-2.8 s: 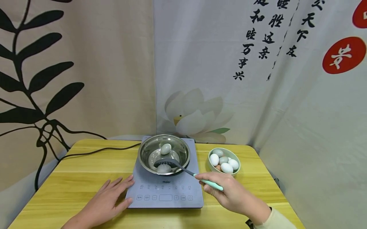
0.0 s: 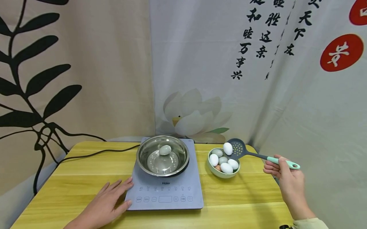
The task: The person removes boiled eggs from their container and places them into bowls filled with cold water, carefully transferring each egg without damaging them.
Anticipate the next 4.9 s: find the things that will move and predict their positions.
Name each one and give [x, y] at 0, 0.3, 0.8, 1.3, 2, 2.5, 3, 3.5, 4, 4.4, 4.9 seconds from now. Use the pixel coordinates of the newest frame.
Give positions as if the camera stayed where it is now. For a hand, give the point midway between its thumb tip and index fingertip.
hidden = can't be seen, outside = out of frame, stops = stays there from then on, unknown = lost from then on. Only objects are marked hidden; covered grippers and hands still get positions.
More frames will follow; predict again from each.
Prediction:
gray slotted spoon with mint handle: [259, 156] [259, 156] [261, 155] [260, 153] [260, 153] [254, 151] [204, 141] [184, 146] [183, 152] [178, 156] [173, 164]
pale gray-green egg: [165, 150] [165, 150] [165, 150] [165, 150] [165, 150] [165, 150] [165, 150] [165, 150] [164, 151] [158, 156] [153, 165]
right hand: [273, 155] [272, 155] [273, 155] [271, 155] [271, 155] [263, 153] [212, 148] [188, 154] [185, 160] [182, 164] [180, 173]

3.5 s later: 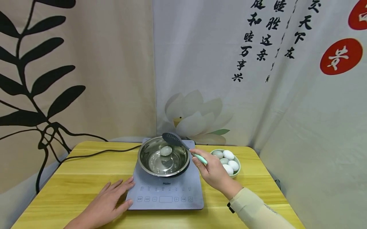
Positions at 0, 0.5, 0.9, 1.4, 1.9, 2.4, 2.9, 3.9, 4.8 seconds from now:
gray slotted spoon with mint handle: [185, 147] [183, 153] [179, 156] [174, 164] [178, 169] [183, 164] [184, 161] [214, 151] [266, 162]
pale gray-green egg: [166, 151] [165, 152] [159, 156] [154, 165] [156, 169] [156, 168] [151, 164] [181, 146] [230, 150]
right hand: [188, 155] [185, 160] [183, 165] [180, 173] [187, 180] [194, 167] [200, 154] [231, 150] [283, 163]

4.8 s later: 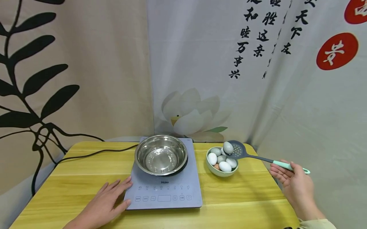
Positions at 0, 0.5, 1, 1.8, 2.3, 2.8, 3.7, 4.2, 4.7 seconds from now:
gray slotted spoon with mint handle: [264, 159] [267, 161] [261, 163] [256, 148] [255, 161] [265, 159] [254, 163] [252, 168] hidden
pale gray-green egg: [228, 148] [232, 150] [224, 153] [221, 156] stops
right hand: [281, 159] [284, 160] [279, 161] [268, 147] [270, 161] [281, 163] [264, 169] [259, 182] unknown

